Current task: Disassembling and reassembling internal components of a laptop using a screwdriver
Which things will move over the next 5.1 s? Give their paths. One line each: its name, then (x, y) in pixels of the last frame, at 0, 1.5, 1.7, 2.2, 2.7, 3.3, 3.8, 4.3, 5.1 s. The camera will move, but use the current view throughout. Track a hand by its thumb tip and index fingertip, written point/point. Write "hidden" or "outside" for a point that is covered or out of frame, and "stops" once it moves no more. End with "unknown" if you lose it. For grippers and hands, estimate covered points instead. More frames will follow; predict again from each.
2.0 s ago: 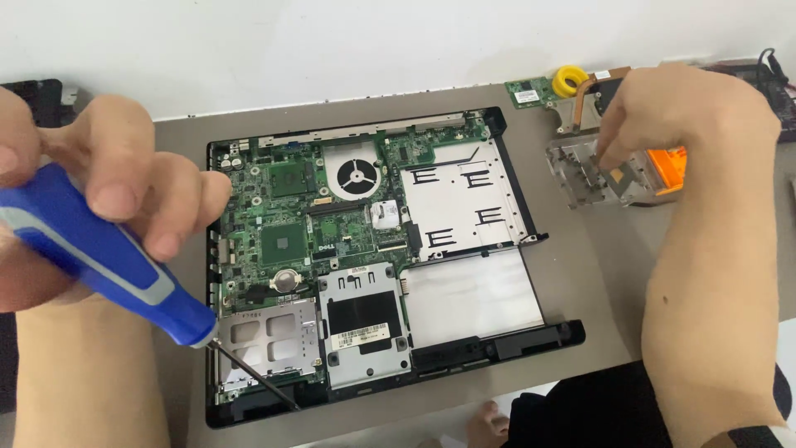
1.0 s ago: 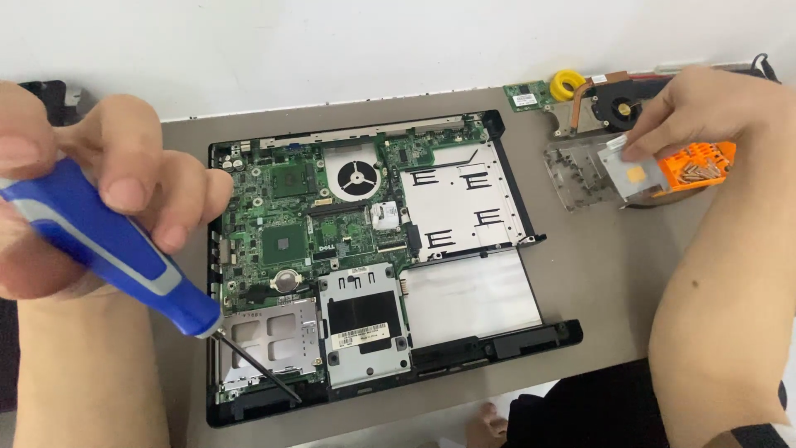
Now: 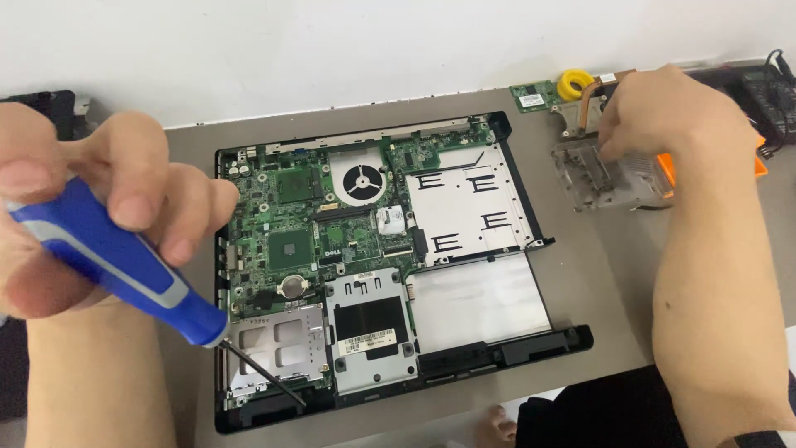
blue and grey screwdriver: (149, 281) (160, 283) (154, 279) (228, 310) (368, 315) hidden hidden (432, 350) (430, 349)
left hand: (24, 292)/(33, 202) (52, 284)/(45, 196) (46, 279)/(48, 193) (200, 352)/(208, 272) (367, 371)/(388, 302) (417, 335)/(434, 292) (399, 328)/(417, 293) (400, 321)/(424, 289) (396, 320)/(428, 299)
right hand: (621, 153)/(604, 154) (638, 152)/(641, 139) (631, 83)/(640, 86) (349, 348)/(316, 327) (391, 355)/(402, 315) (393, 257)/(374, 245) (383, 240)/(372, 244) (407, 253)/(380, 243) (401, 264)/(381, 247)

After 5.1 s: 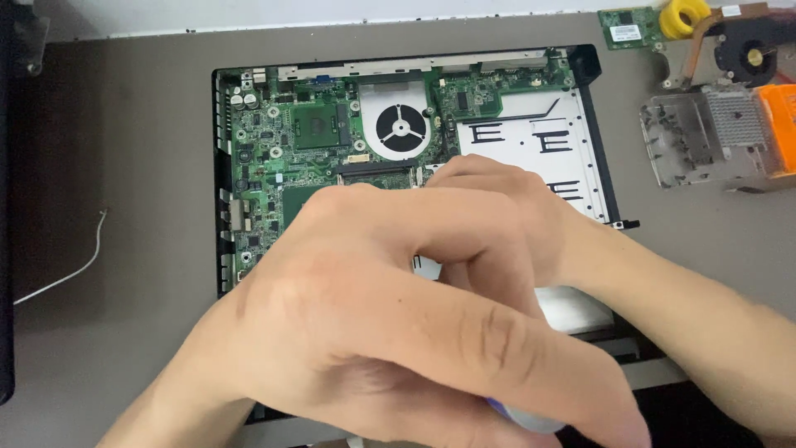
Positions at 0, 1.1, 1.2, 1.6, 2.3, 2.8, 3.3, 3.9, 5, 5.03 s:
blue and grey screwdriver: (520, 411) (570, 341) (567, 346) (554, 365) (534, 396) (527, 382) (559, 382) (528, 370) hidden hidden
left hand: (531, 438)/(581, 397) (637, 436)/outside unknown
right hand: (450, 252)/(428, 230) (561, 447)/(564, 325) (527, 404)/(576, 326) (529, 360)/(510, 356) (534, 383)/(507, 350) (504, 384)/(449, 335) (508, 394)/(474, 365) (500, 371)/(461, 351) (555, 410)/(548, 359) (557, 426)/(545, 361)

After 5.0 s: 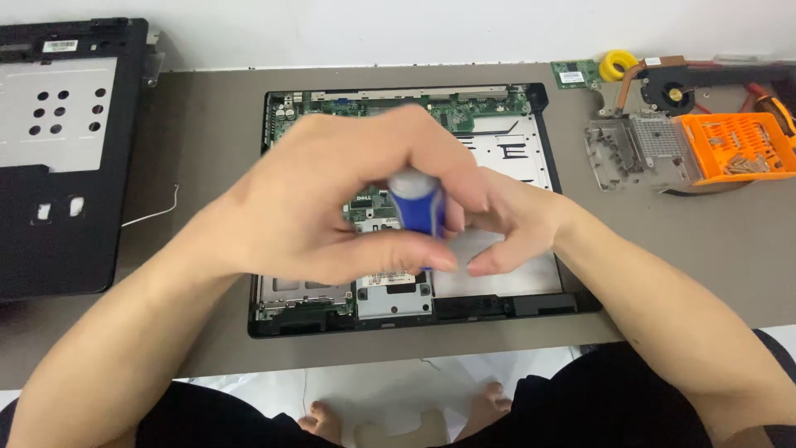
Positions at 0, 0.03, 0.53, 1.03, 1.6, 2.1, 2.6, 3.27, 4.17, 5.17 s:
blue and grey screwdriver: (420, 214) (416, 209) (437, 240) (444, 258) hidden hidden hidden hidden hidden hidden
left hand: (453, 265)/(468, 205) (450, 259)/(461, 196) (460, 259)/(473, 235) (456, 256)/(475, 231) (470, 261)/(478, 237) (518, 259)/(472, 200) (530, 309)/(430, 231) (470, 266)/(489, 211) (479, 276)/(450, 211) (412, 235)/(486, 218)
right hand: (470, 271)/(466, 240) (468, 275)/(462, 237) (451, 276)/(472, 258) (457, 265)/(482, 232) (456, 251)/(476, 239) (444, 242)/(467, 256) (456, 259)/(487, 249) (483, 233)/(509, 216) (447, 254)/(449, 231) (474, 242)/(486, 226)

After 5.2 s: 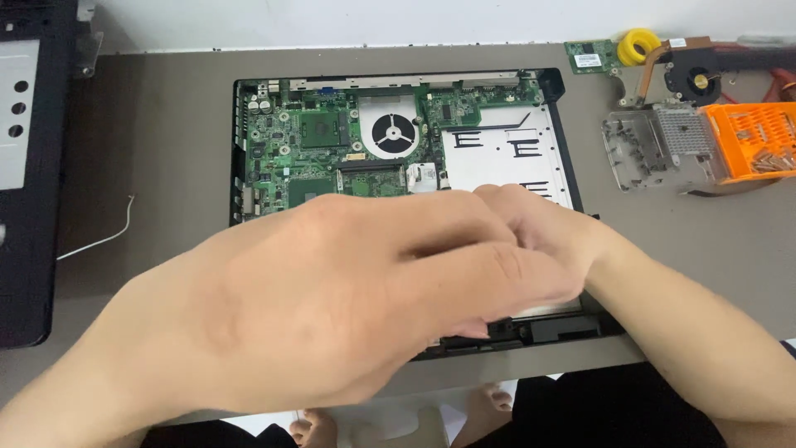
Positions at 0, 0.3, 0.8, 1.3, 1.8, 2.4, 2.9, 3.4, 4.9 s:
blue and grey screwdriver: hidden (426, 255) (416, 251) (381, 235) (377, 231) (246, 128) (174, 284) (165, 283) (250, 223)
left hand: (429, 296)/(537, 282) (416, 255)/(482, 255) (306, 108)/(344, 100) (307, 77)/(330, 72) (327, 98)/(355, 91) (315, 230)/(385, 201) (353, 321)/(311, 262) (343, 306)/(298, 265) (326, 237)/(311, 244)
right hand: (503, 288)/(512, 258) (501, 291)/(456, 262) (455, 320)/(450, 309) (684, 116)/(683, 118) (712, 105)/(704, 107) (592, 130)/(596, 107) (402, 396)/(385, 241) (401, 376)/(377, 255) (432, 245)/(403, 230)

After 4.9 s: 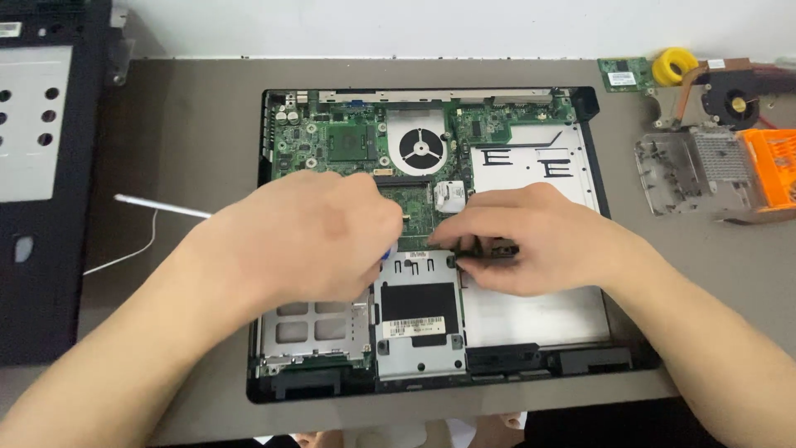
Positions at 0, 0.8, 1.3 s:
blue and grey screwdriver: (280, 230) (388, 215) (457, 205)
right hand: (464, 258)/(435, 242) (491, 211)/(453, 194) (484, 221)/(504, 225)

